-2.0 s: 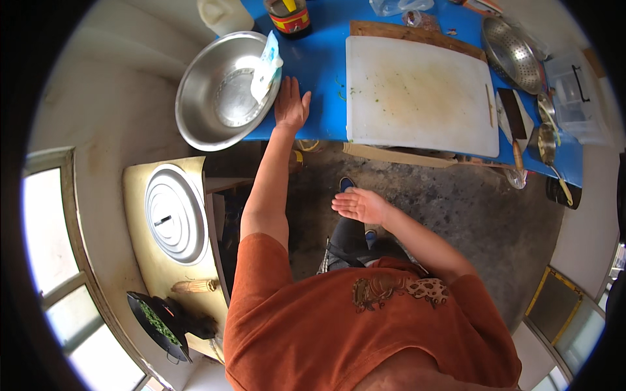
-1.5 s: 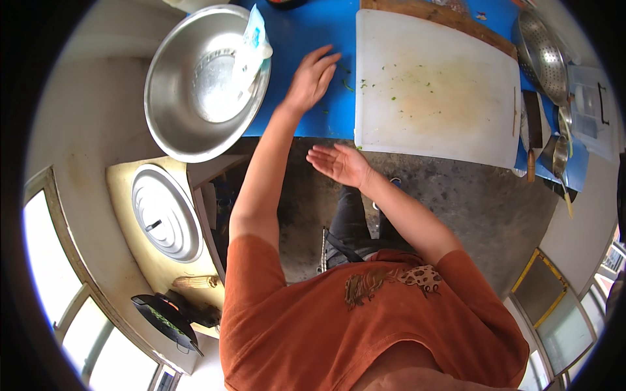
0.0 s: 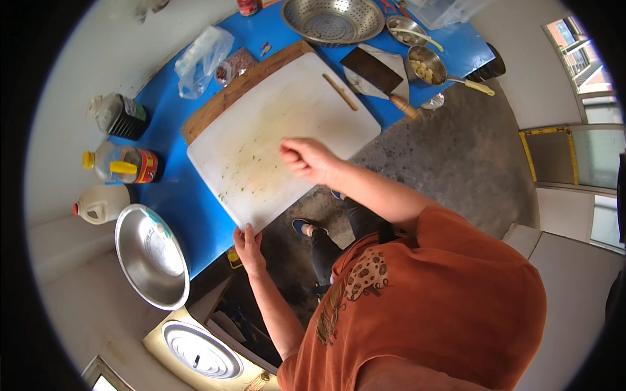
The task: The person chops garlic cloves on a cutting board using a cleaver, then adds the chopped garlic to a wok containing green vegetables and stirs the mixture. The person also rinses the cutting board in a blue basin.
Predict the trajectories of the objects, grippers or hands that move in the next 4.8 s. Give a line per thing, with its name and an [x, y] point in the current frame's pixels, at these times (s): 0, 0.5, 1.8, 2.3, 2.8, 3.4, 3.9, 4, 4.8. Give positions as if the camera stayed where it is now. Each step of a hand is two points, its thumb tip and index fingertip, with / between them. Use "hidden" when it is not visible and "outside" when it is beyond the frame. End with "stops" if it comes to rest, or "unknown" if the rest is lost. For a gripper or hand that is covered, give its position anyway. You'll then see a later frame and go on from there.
white plastic cutting board: [279, 140] [278, 141] [396, 277] [446, 293] [466, 262] [430, 319] [418, 315] [410, 311] [423, 317]
left hand: [247, 226]/[242, 222] [268, 228]/[262, 230] [425, 299]/[408, 301] [476, 283]/[470, 284] [491, 260]/[487, 260] [439, 293]/[434, 291] [427, 286]/[423, 284] [425, 286]/[421, 285] [441, 335]/[434, 340]
right hand: [285, 141]/[285, 152] [341, 104]/[345, 96] [396, 205]/[392, 205] [435, 326]/[434, 320] [455, 319]/[443, 313] [442, 331]/[438, 331] [435, 330]/[429, 330] stops

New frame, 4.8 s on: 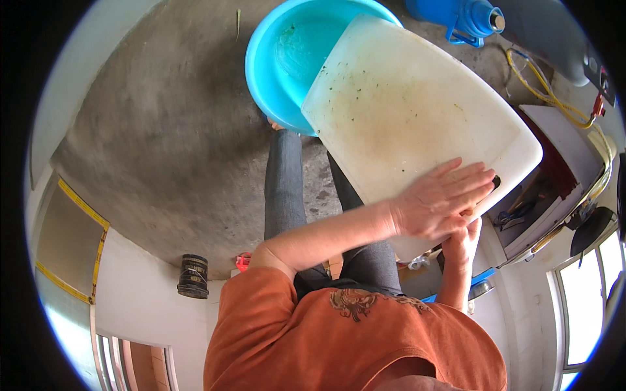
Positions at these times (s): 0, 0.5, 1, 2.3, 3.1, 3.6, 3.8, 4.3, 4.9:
white plastic cutting board: [416, 127] [413, 128] [413, 131] [411, 129] [406, 132] stops
left hand: [469, 214]/[489, 177] [318, 46]/[313, 40] [321, 14]/[321, 21] [319, 48]/[316, 43] [376, 124]/[377, 107] [336, 102]/[315, 96] [363, 125]/[340, 104] [304, 20]/[301, 22] [441, 142]/[452, 128]
right hand: [451, 209]/[452, 192] [449, 217]/[453, 207] [452, 220]/[455, 215] [441, 213]/[444, 204] [438, 202]/[438, 190] [437, 202]/[437, 192] [438, 203]/[437, 193] [444, 223]/[448, 219] [433, 203]/[430, 191]

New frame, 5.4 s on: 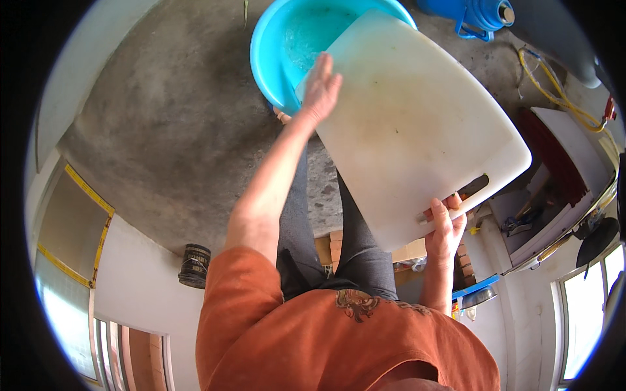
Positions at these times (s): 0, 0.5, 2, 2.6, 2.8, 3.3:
white plastic cutting board: [413, 129] [410, 127] [413, 126] [466, 221] [488, 303] outside
left hand: [345, 78]/[336, 57] [318, 29]/[313, 26] [372, 106]/[370, 79] [343, 124]/[337, 96] [312, 86]/[304, 69] [241, 62]/[253, 41]
right hand: [436, 199]/[437, 187] [438, 210]/[440, 200] [431, 197]/[430, 186] [435, 248]/[440, 231] [455, 327]/[464, 313] [438, 365]/[437, 359]

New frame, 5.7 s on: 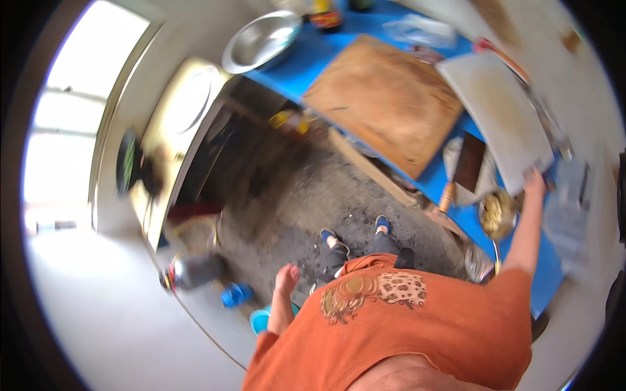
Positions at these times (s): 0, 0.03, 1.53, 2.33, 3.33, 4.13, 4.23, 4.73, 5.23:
white plastic cutting board: [497, 115] [494, 113] [120, 223] hidden hidden hidden hidden hidden hidden
long metal ladle: hidden hidden [114, 206] [120, 180] [123, 158] [120, 191] [122, 184] [125, 166] [124, 157]
chopped green vegetables: [128, 161] [128, 161] [128, 161] [136, 177] [150, 171] [136, 182] [140, 177] [148, 167] [151, 169]
left hand: [290, 273]/[291, 274] [289, 271]/[290, 270] [252, 282]/[253, 280] [220, 280]/[222, 278] [215, 274]/[217, 273] [215, 272]/[217, 271] [211, 271]/[213, 269] [223, 280]/[225, 279] [215, 274]/[217, 273]
right hand: [526, 158]/[523, 157] [530, 158]/[527, 158] [138, 210]/[133, 212] [124, 165]/[125, 162] [125, 145]/[127, 141] [127, 176]/[124, 178] [131, 170]/[128, 170] [130, 158]/[132, 153] [127, 146]/[128, 141]

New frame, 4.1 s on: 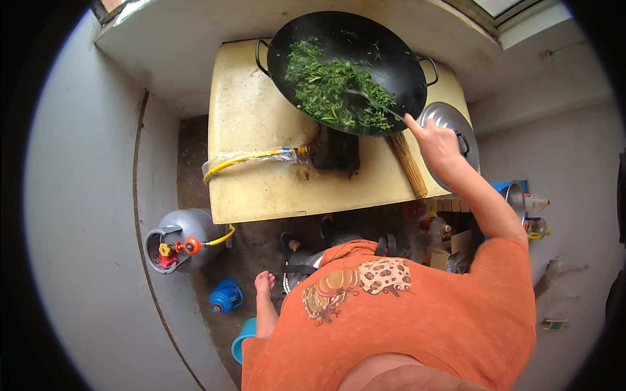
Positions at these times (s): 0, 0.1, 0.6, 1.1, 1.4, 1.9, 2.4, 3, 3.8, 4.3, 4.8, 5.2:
long metal ladle: [377, 105] [372, 89] [377, 64] [391, 53] [356, 69] [368, 102] [411, 55] [335, 101] [366, 102] [385, 98] [406, 73] [386, 84]
left hand: [265, 271]/[267, 270] [262, 267]/[264, 265] [269, 286]/[270, 286] [266, 276]/[267, 274] [266, 277]/[267, 275] [269, 278]/[270, 277] [270, 291]/[272, 290] [269, 281]/[270, 279] [261, 276]/[262, 275] [271, 286]/[272, 286] [272, 290]/[273, 290] [272, 277]/[273, 276]
right hand: [426, 131]/[410, 114] [414, 118]/[402, 100] [402, 80]/[401, 73] [423, 71]/[422, 64] [405, 92]/[390, 78] [418, 129]/[402, 112] [430, 71]/[429, 64] [396, 129]/[378, 115] [417, 125]/[403, 109] [432, 116]/[415, 104] [425, 78]/[422, 78] [435, 114]/[420, 98]

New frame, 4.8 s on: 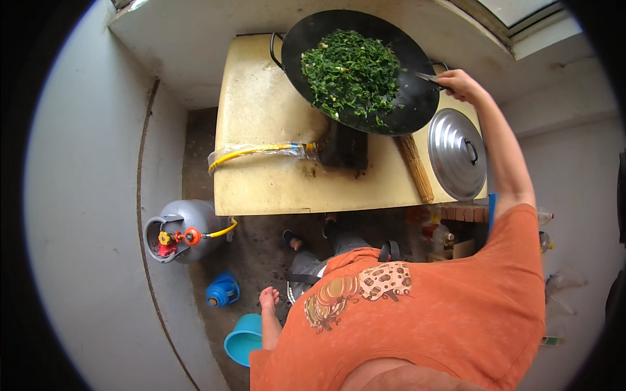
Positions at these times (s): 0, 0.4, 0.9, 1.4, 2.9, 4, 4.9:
long metal ladle: [421, 75] [400, 84] [377, 53] [408, 86] [392, 115] [377, 106] [376, 75]
left hand: [270, 287]/[271, 286] [271, 274]/[273, 272] [270, 279]/[272, 277] [270, 264]/[271, 262] [266, 268]/[267, 268] [265, 277]/[267, 277] [263, 274]/[265, 273]
right hand: [439, 82]/[436, 82] [448, 118]/[434, 101] [410, 71]/[404, 60] [461, 126]/[444, 105] [454, 156]/[435, 139] [425, 141]/[410, 121] [411, 110]/[400, 95]

